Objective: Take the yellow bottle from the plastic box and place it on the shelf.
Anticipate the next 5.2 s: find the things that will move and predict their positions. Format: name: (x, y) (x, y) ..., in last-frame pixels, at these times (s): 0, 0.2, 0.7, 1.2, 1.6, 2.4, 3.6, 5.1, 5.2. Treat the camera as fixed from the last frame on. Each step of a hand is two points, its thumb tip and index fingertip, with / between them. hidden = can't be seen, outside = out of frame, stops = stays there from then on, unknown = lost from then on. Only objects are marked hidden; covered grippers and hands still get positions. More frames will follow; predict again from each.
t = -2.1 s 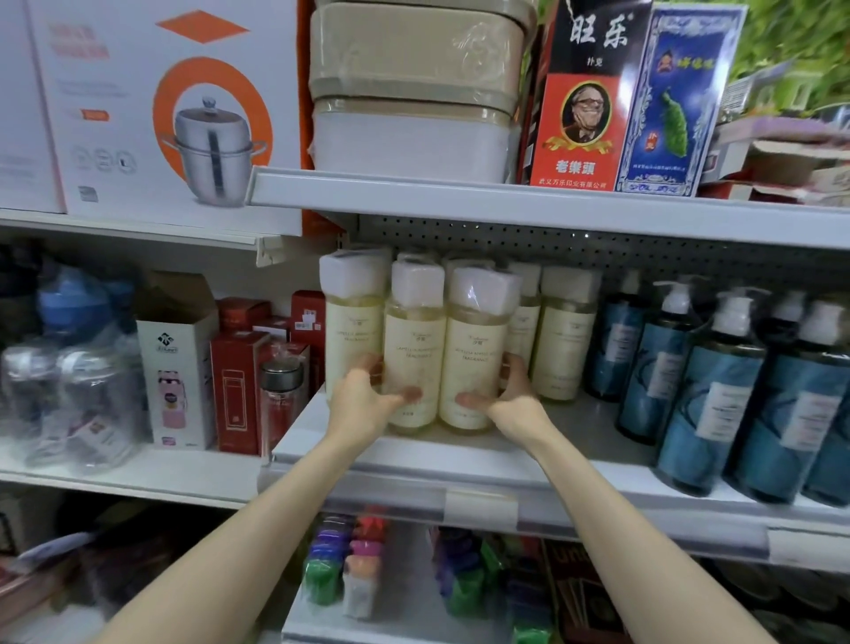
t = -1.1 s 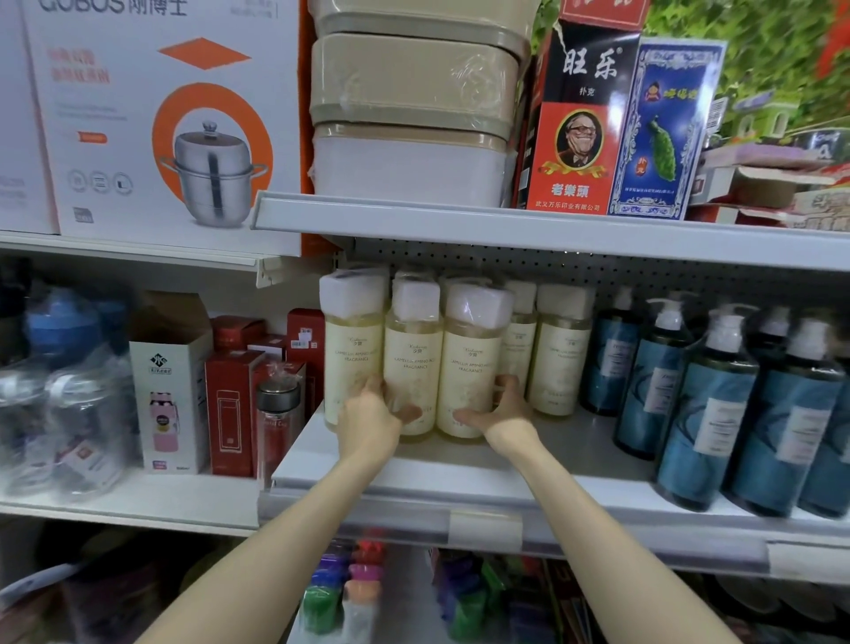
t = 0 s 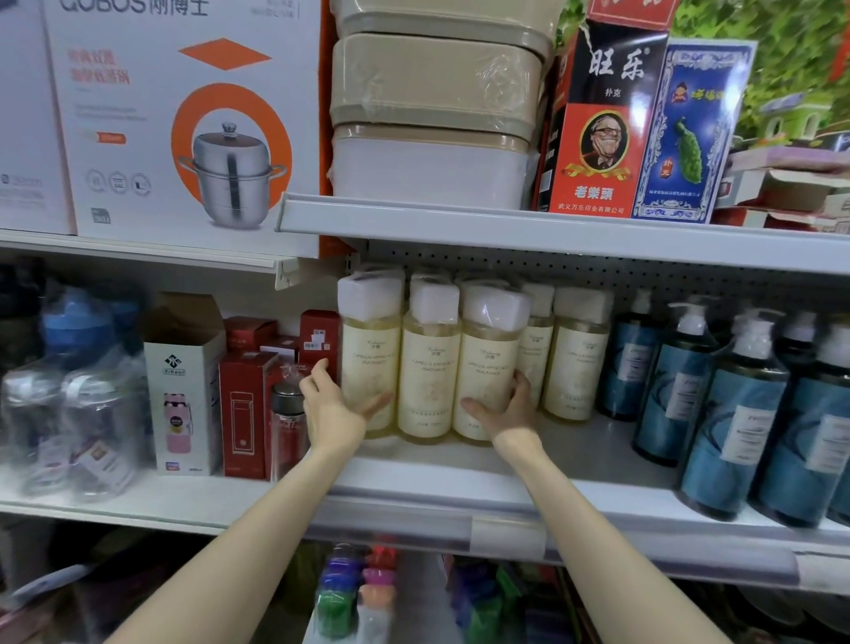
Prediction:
yellow bottle with white cap: (429, 361) (429, 361) (429, 361) (430, 359) (429, 359) (429, 359) (445, 385) stops
yellow bottle with white cap: (489, 365) (488, 365) (488, 365) (488, 363) (489, 364) (492, 363) (511, 393) stops
left hand: (393, 389)/(324, 356) (397, 396)/(344, 365) (398, 399)/(329, 361) (451, 400)/(403, 381) (443, 399)/(402, 387) (448, 396)/(404, 378) outside outside outside
right hand: (458, 398)/(512, 368) (461, 399)/(511, 372) (462, 402)/(514, 373) (464, 408)/(509, 374) (464, 412)/(507, 374) (470, 407)/(518, 371) outside outside outside

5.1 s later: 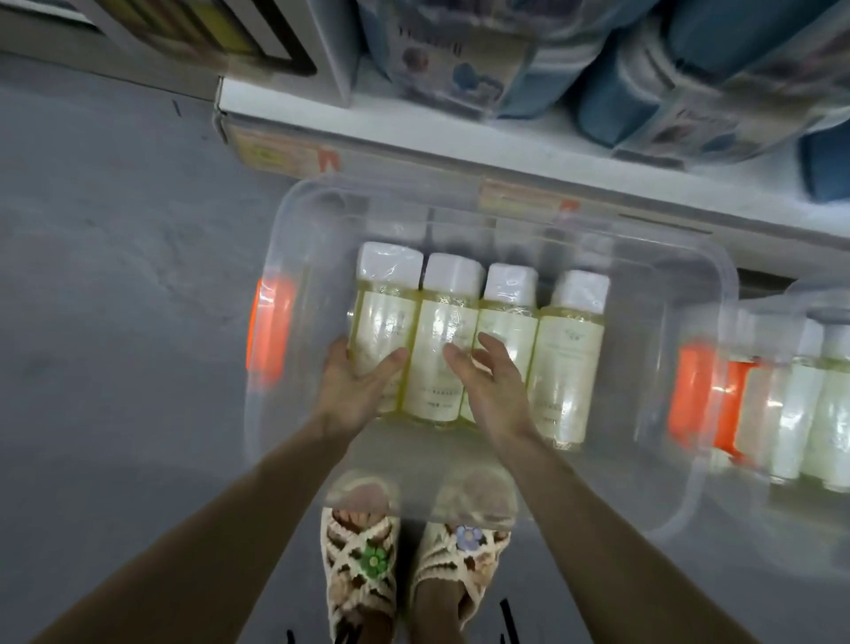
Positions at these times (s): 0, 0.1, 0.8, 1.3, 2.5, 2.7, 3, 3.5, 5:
yellow bottle with white cap: (382, 325) (382, 325) (382, 331) (464, 361) (533, 368) (557, 386) hidden hidden hidden
yellow bottle with white cap: (442, 339) (442, 339) (442, 339) (442, 339) (426, 344) (420, 381) hidden hidden hidden
left hand: (406, 347)/(364, 336) (408, 340)/(367, 332) (409, 342)/(367, 337) (494, 378)/(452, 357) (463, 363)/(411, 342) (471, 415)/(396, 360) unknown
right hand: (445, 340)/(476, 326) (436, 338)/(471, 321) (452, 339)/(472, 331) (487, 324)/(459, 333) (535, 346)/(540, 339) (586, 378)/(570, 349) unknown

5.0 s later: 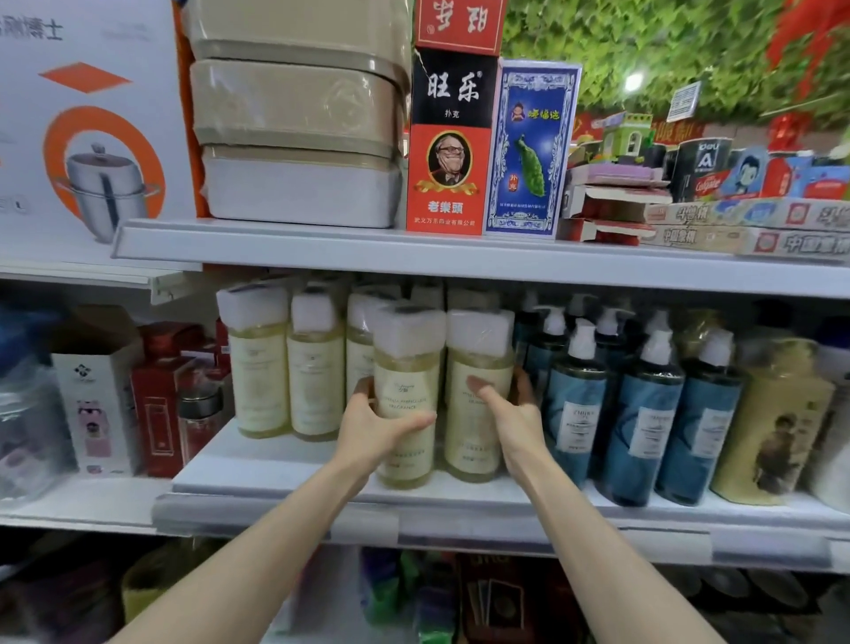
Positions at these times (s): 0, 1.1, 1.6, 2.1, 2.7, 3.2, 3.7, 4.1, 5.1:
yellow bottle with white cap: (477, 394) (485, 381) (484, 378) (485, 376) (489, 382) (488, 383) (455, 399) (331, 404) (216, 397)
yellow bottle with white cap: (406, 397) (418, 383) (422, 378) (422, 378) (431, 370) stops
left hand: (435, 417)/(399, 384) (430, 420)/(398, 393) (435, 410)/(403, 395) (432, 416)/(402, 392) (437, 405)/(408, 387) (431, 403)/(407, 391) (395, 402)/(386, 393) (296, 411)/(300, 398) (190, 428)/(197, 403)
right hand: (468, 380)/(496, 357) (472, 387)/(515, 372) (468, 391)/(513, 372) (462, 396)/(510, 372) (466, 401)/(518, 379) (466, 402)/(515, 379) (433, 425)/(480, 391) (312, 438)/(350, 400) (218, 420)/(247, 399)

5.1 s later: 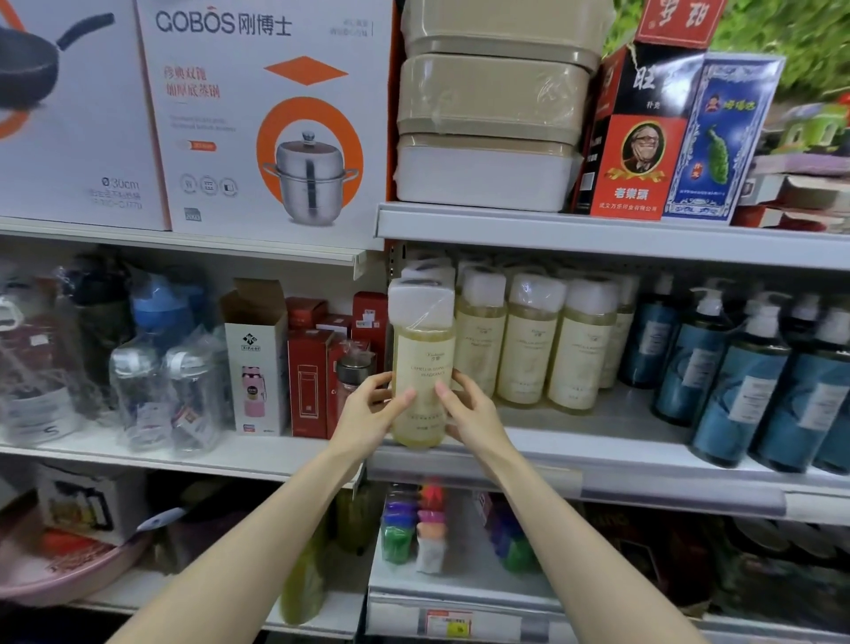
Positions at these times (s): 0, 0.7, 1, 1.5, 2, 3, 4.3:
left hand: (412, 388)/(397, 367) (412, 384)/(398, 365) (410, 386)/(397, 364) (420, 387)/(399, 375) (607, 516)/(562, 486) outside outside
right hand: (434, 382)/(440, 366) (434, 382)/(437, 365) (430, 381)/(439, 366) (480, 386)/(490, 366) (642, 495)/(627, 472) outside outside

